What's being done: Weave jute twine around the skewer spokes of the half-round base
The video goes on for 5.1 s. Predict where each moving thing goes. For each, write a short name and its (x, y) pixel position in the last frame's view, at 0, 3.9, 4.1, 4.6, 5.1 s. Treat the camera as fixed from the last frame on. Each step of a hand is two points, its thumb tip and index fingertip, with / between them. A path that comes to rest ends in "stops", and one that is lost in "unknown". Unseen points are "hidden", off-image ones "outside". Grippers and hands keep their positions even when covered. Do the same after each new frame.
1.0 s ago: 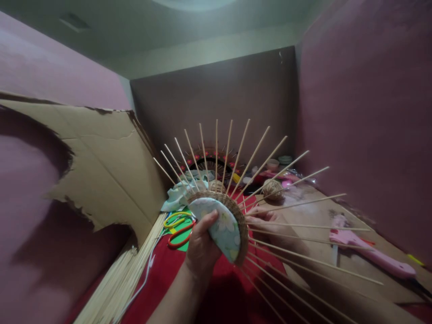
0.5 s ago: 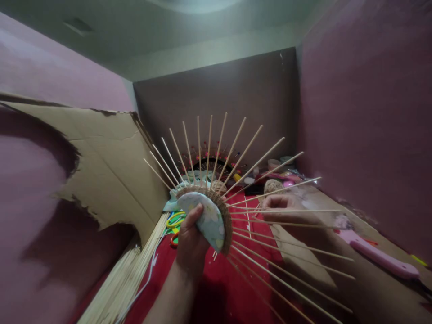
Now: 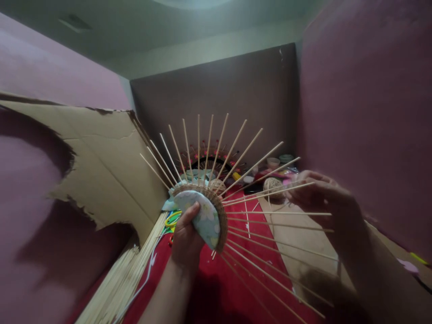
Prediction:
half-round base with skewer spokes: (203, 212) (201, 211) (193, 210) (178, 208) (179, 207)
jute twine strand: (275, 191) (246, 213) (253, 209) (261, 200) (261, 198)
left hand: (199, 206)/(202, 195) (193, 202)/(197, 196) (185, 201)/(189, 193) (170, 201)/(175, 193) (171, 201)/(174, 194)
right hand: (307, 182)/(310, 190) (252, 216)/(251, 219) (255, 213)/(259, 216) (271, 202)/(277, 206) (272, 198)/(275, 203)

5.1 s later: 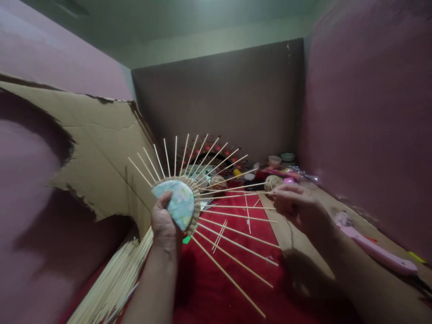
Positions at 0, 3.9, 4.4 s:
half-round base with skewer spokes: (180, 201) (195, 194) (192, 193)
jute twine strand: (265, 193) (265, 192) (274, 190)
left hand: (172, 194)/(176, 187) (207, 198)/(204, 189) (203, 197)/(203, 185)
right hand: (276, 194)/(279, 198) (280, 195)/(289, 200) (289, 190)/(293, 189)

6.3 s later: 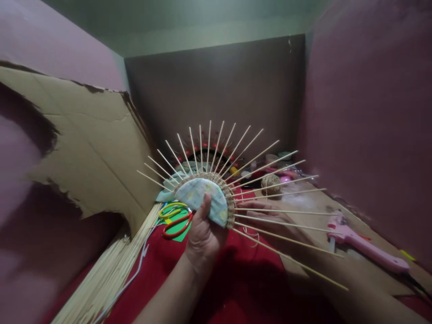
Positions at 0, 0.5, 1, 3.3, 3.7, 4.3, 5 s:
half-round base with skewer spokes: (205, 194) (217, 198) (218, 198) (194, 188) (192, 186) (202, 191) (209, 197)
jute twine strand: (250, 234) (251, 236) (253, 237) hidden (267, 198) (237, 203) (248, 216)
left hand: (209, 194)/(213, 183) (230, 204)/(232, 213) (235, 203)/(241, 209) (208, 193)/(206, 197) (205, 191)/(204, 195) (217, 198)/(217, 205) (225, 203)/(230, 210)

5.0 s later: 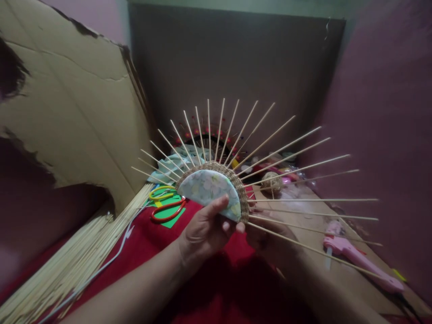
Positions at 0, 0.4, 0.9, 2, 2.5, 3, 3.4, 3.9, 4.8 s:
half-round base with skewer spokes: (211, 187) (208, 186) (202, 182) (200, 179) (198, 178) (200, 180) (206, 182) (203, 176) (215, 184)
jute twine strand: (250, 214) (250, 205) (251, 202) (266, 207) (265, 209) (264, 211) (263, 213) (248, 201) (249, 216)
left hand: (228, 197)/(233, 204) (225, 195)/(231, 204) (222, 191)/(222, 195) (217, 187)/(215, 191) (217, 187)/(215, 190) (222, 188)/(222, 192) (230, 193)/(232, 199) (229, 185)/(230, 192) (234, 188)/(237, 198)
right hand: (247, 217)/(247, 216) (247, 208)/(251, 211) (255, 206)/(264, 214) (290, 203)/(291, 212) unknown

